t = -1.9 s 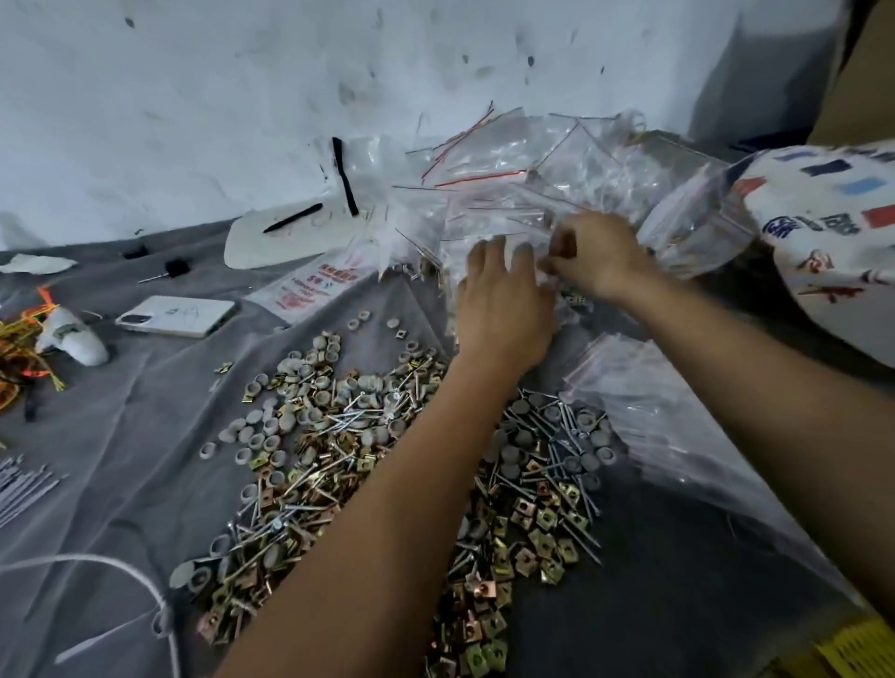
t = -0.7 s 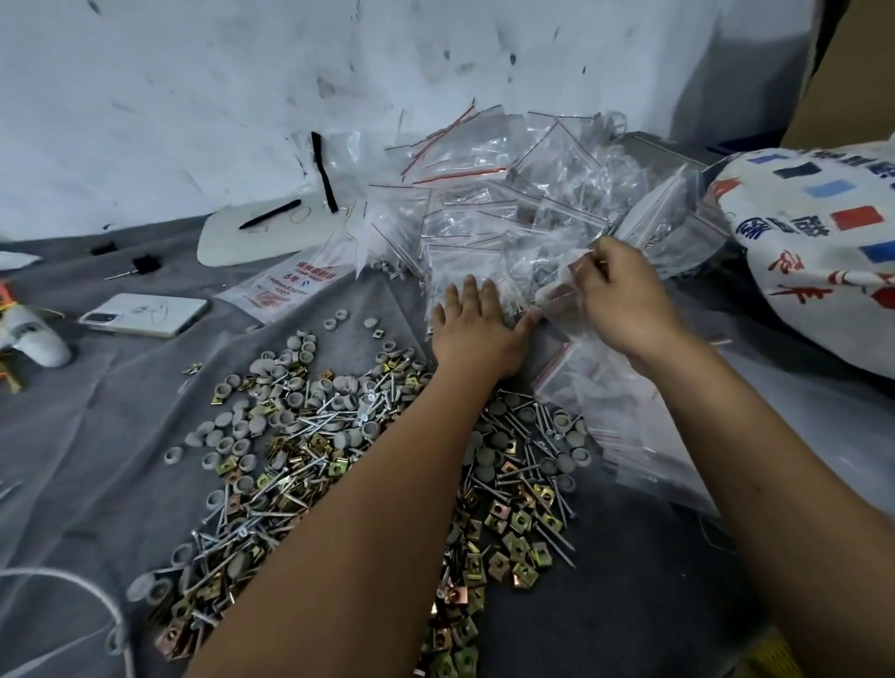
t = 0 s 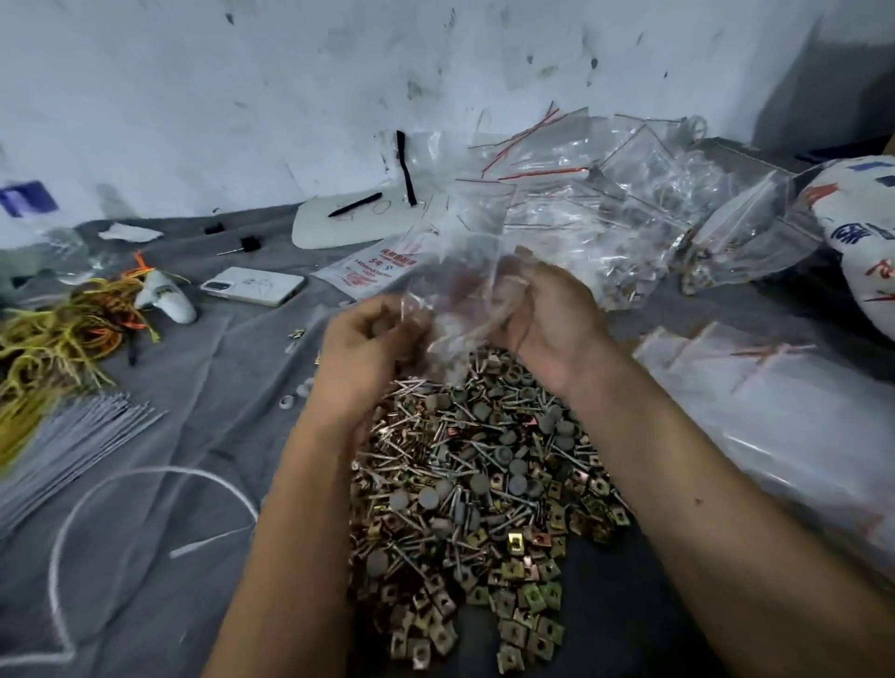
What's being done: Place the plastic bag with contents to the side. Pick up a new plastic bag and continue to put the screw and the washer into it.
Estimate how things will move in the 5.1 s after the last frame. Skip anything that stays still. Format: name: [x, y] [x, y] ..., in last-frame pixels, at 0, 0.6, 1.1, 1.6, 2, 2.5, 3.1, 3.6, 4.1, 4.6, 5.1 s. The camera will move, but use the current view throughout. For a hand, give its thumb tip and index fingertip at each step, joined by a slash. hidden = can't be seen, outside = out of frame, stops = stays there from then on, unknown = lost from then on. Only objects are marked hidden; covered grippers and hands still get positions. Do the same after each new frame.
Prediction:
small clear zip bag: [459, 308] [366, 393] [398, 403] [381, 338] [276, 330] [292, 389] [348, 372] [358, 380] [333, 369] [353, 370] [364, 372]
silver screw: hidden hidden hidden hidden hidden [426, 404] [389, 364] [365, 373] hidden hidden hidden
left hand: [423, 323]/[428, 327] [303, 342]/[265, 345] [400, 377]/[401, 392] [356, 370]/[353, 373] [257, 359]/[259, 342] [350, 399]/[360, 406] [370, 373]/[371, 388] [339, 360]/[334, 368] [345, 384]/[347, 397] [356, 377]/[362, 398] [365, 376]/[370, 395]
right hand: [509, 248]/[473, 267] [402, 357]/[405, 370] [385, 357]/[406, 374] [426, 359]/[434, 351] [427, 357]/[445, 361] [427, 410]/[429, 412] [394, 361]/[384, 360] [376, 390]/[379, 357] [372, 450]/[378, 448] [386, 387]/[377, 371] [384, 371]/[388, 357]

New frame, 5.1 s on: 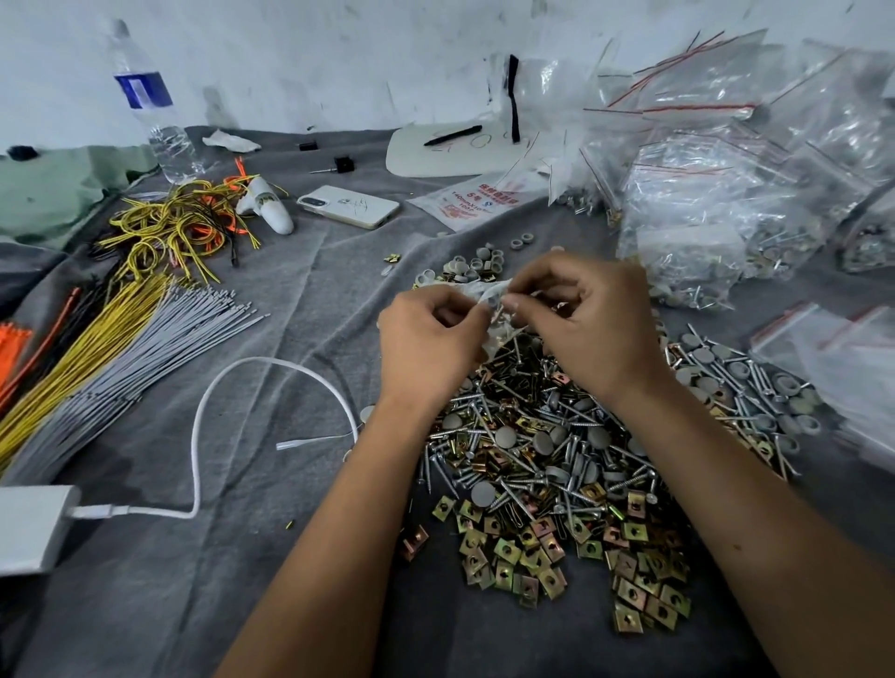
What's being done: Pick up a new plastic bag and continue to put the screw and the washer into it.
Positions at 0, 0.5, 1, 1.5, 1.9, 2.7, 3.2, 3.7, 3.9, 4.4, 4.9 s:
small clear zip bag: [484, 298] [444, 280] [410, 285] [470, 309] [484, 318] [463, 290] [437, 276] [466, 290] [489, 306] [486, 301] [478, 295]
left hand: [480, 304]/[484, 324] [422, 280]/[431, 281] [374, 296]/[378, 280] [465, 316]/[464, 332] [467, 309]/[472, 321] [436, 286]/[445, 295] [411, 280]/[419, 289] [443, 292]/[449, 303] [477, 309]/[479, 324] [468, 304]/[474, 318] [457, 299]/[462, 313]
right hand: [507, 299]/[514, 284] [493, 349]/[525, 351] [498, 372]/[529, 363] [524, 303]/[517, 286] [507, 306]/[499, 297] [511, 307]/[515, 292] [494, 358]/[501, 352] [512, 305]/[535, 279] [505, 303]/[524, 278] [510, 305]/[521, 271] [513, 295]/[524, 267]

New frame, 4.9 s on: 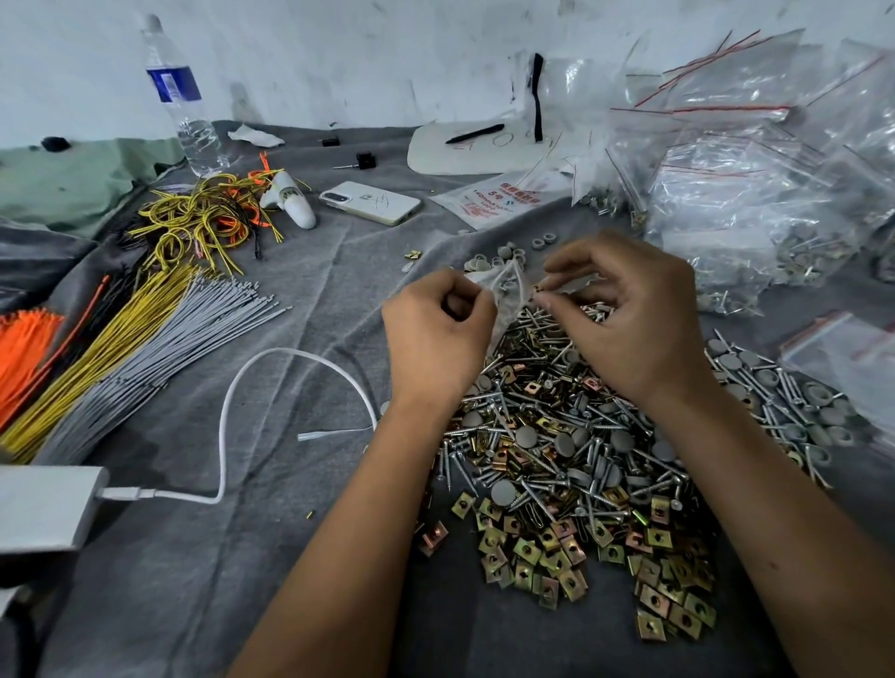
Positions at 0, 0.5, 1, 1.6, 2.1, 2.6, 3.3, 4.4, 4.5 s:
small clear zip bag: [502, 294] [463, 277] [510, 304] [495, 280] [522, 308] [522, 308] [519, 296] [522, 296] [517, 286]
grey round washer cap: hidden hidden hidden hidden hidden [551, 291] [532, 293] hidden hidden
left hand: [480, 296]/[485, 311] [442, 281]/[452, 292] [489, 308]/[492, 322] [477, 284]/[482, 296] [505, 309]/[506, 326] [504, 308]/[507, 325] [494, 293]/[498, 308] stops
right hand: [538, 294]/[551, 266] [485, 383]/[489, 378] [544, 311]/[542, 297] [545, 356]/[570, 345] [549, 306]/[550, 296] [551, 292]/[558, 270] [539, 289]/[541, 276] [545, 290]/[550, 264] [535, 299]/[541, 274]

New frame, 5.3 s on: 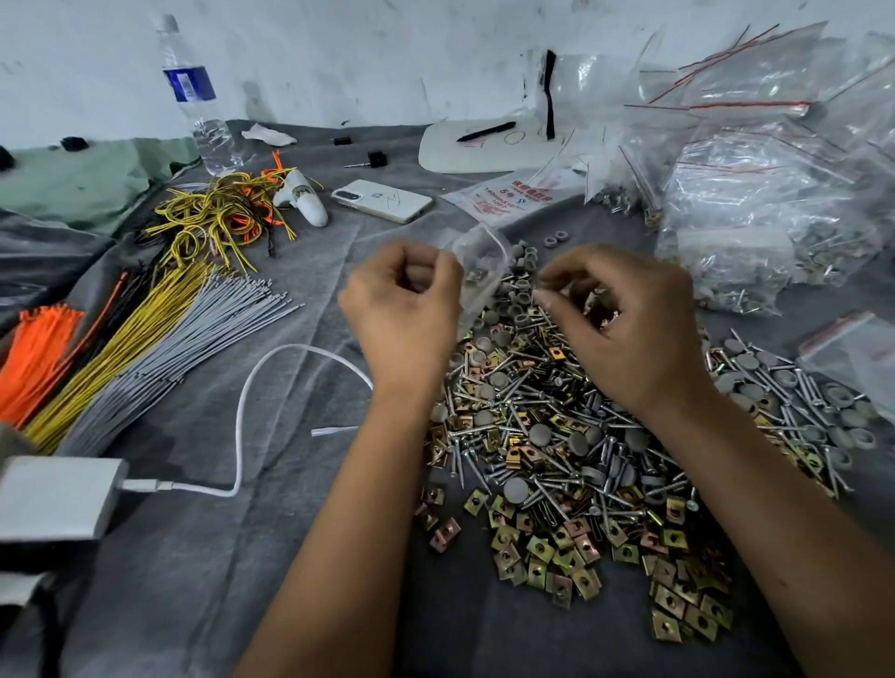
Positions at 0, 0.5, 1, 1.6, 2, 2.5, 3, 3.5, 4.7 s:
small clear zip bag: [478, 270] [332, 218] [476, 286] [500, 301] [497, 305] [493, 305] [419, 269] stops
grey ring washer: [382, 448] [382, 448] [510, 292] hidden hidden hidden hidden hidden hidden
left hand: [442, 261]/[451, 270] [288, 187]/[298, 195] [453, 295]/[455, 310] [478, 305]/[481, 321] [482, 306]/[484, 323] [478, 301]/[485, 313] [388, 272]/[398, 283] [397, 273]/[406, 284] [396, 272]/[406, 285]
right hand: [539, 292]/[542, 275] [379, 466]/[355, 435] [516, 299]/[516, 276] [534, 284]/[536, 260] [517, 298]/[511, 290] [505, 320]/[505, 290] [477, 369]/[455, 354] [476, 394]/[485, 385] [463, 388]/[455, 376]

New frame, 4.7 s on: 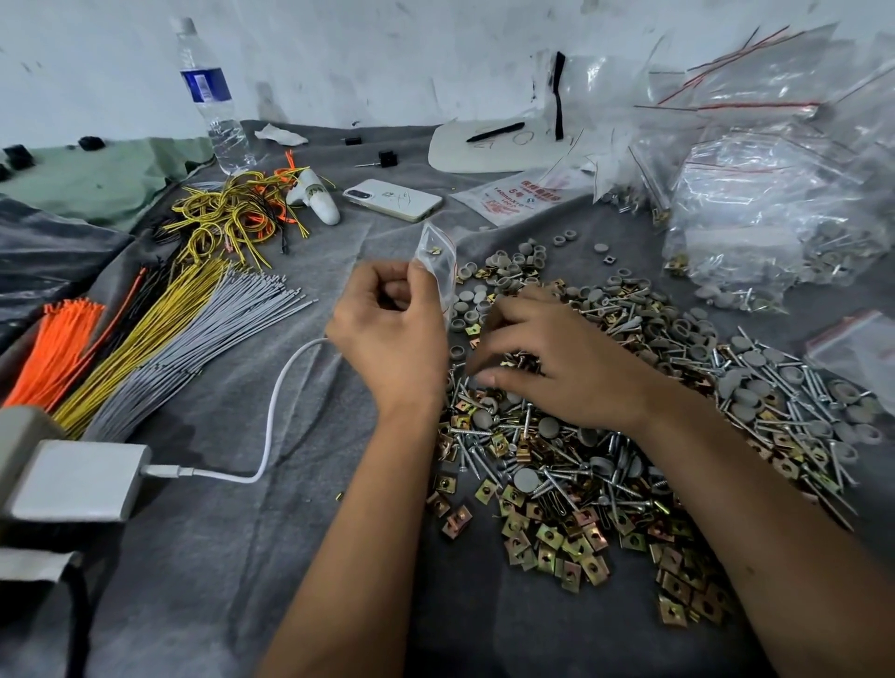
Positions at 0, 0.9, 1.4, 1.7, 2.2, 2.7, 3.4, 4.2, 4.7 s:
small clear zip bag: [436, 266] [430, 268] [388, 281] [388, 282] [458, 282] [500, 306] [507, 306] [501, 296] [491, 289]
left hand: [410, 267]/[420, 280] [408, 268]/[416, 280] [352, 269]/[361, 278] [353, 270]/[361, 277] [433, 280]/[441, 291] [486, 304]/[491, 317] [497, 310]/[499, 325] [471, 289]/[477, 301] [463, 285]/[468, 297]
right hand: [474, 381]/[467, 369] [497, 350]/[489, 334] [463, 363]/[468, 351] [459, 380]/[481, 384] [479, 327]/[494, 365] [536, 306]/[516, 276] [523, 318]/[532, 297] [514, 330]/[517, 309] [521, 371]/[523, 359]

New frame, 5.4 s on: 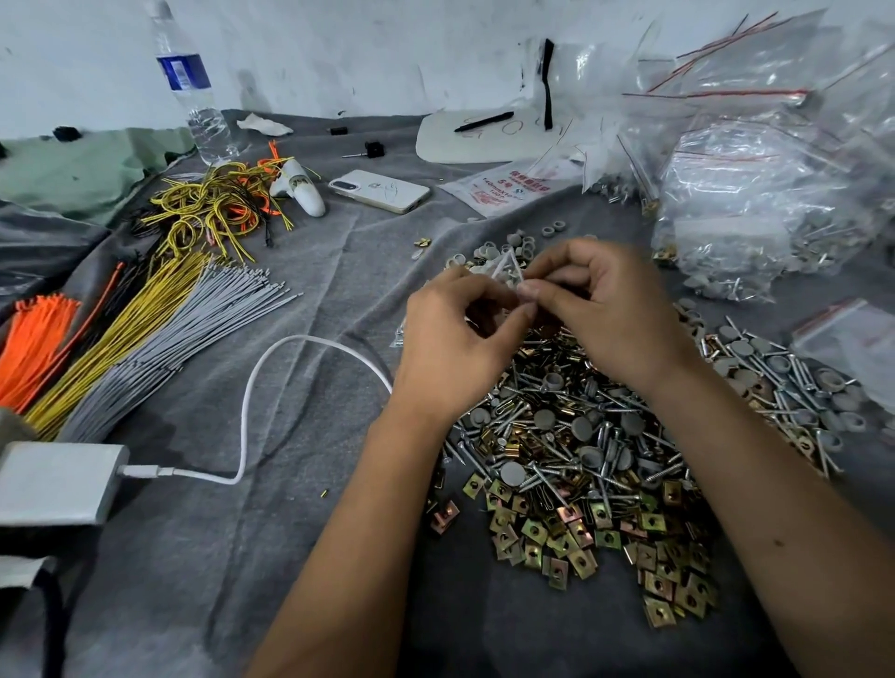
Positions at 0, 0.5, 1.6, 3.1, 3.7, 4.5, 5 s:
small clear zip bag: [501, 274] [502, 272] [496, 281] [505, 276] [517, 285] [528, 286] [513, 296]
left hand: [525, 305]/[520, 310] [516, 301]/[517, 306] [503, 319]/[505, 319] [487, 303]/[519, 292] [528, 296]/[530, 324] [532, 288]/[512, 324] [489, 276]/[502, 305]
right hand: [521, 286]/[525, 278] [524, 287]/[521, 286] [518, 319]/[505, 292] [560, 328]/[572, 333] [544, 314]/[534, 297] [552, 279]/[544, 283] [548, 281]/[548, 283]

